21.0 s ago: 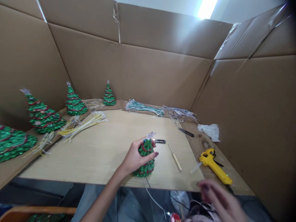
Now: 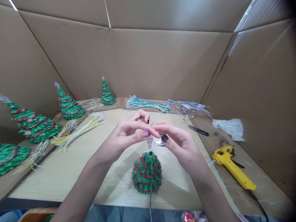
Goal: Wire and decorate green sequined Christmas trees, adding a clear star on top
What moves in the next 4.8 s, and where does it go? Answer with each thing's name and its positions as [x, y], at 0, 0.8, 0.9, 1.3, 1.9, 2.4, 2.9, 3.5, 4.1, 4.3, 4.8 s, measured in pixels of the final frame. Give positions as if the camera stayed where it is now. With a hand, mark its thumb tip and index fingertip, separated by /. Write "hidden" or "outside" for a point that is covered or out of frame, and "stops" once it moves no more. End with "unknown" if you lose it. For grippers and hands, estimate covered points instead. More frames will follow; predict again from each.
clear star topper: [149, 139] [152, 143] [151, 143] [152, 145] [151, 148] [152, 148] stops
left hand: [152, 132]/[159, 138] [146, 140]/[151, 139] [146, 140]/[151, 139] [147, 142]/[151, 141] [146, 146]/[150, 144] [147, 148]/[150, 147] [151, 148]/[153, 148] [149, 147]/[150, 151] stops
right hand: [157, 135]/[148, 131] [155, 142]/[155, 143] [155, 142]/[155, 144] [157, 144]/[154, 146] [156, 147]/[154, 150] [156, 148]/[153, 151] [157, 150]/[155, 153] [156, 145]/[158, 152] [156, 149]/[155, 154] stops

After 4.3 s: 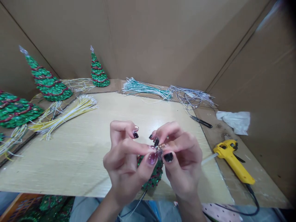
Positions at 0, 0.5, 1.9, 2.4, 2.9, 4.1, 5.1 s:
green Christmas tree with red garland and white wire: [151, 170] [151, 170] [151, 170] [151, 170] [151, 170] [142, 166] [149, 163]
clear star topper: [159, 152] [159, 152] hidden hidden hidden [140, 160] [153, 162]

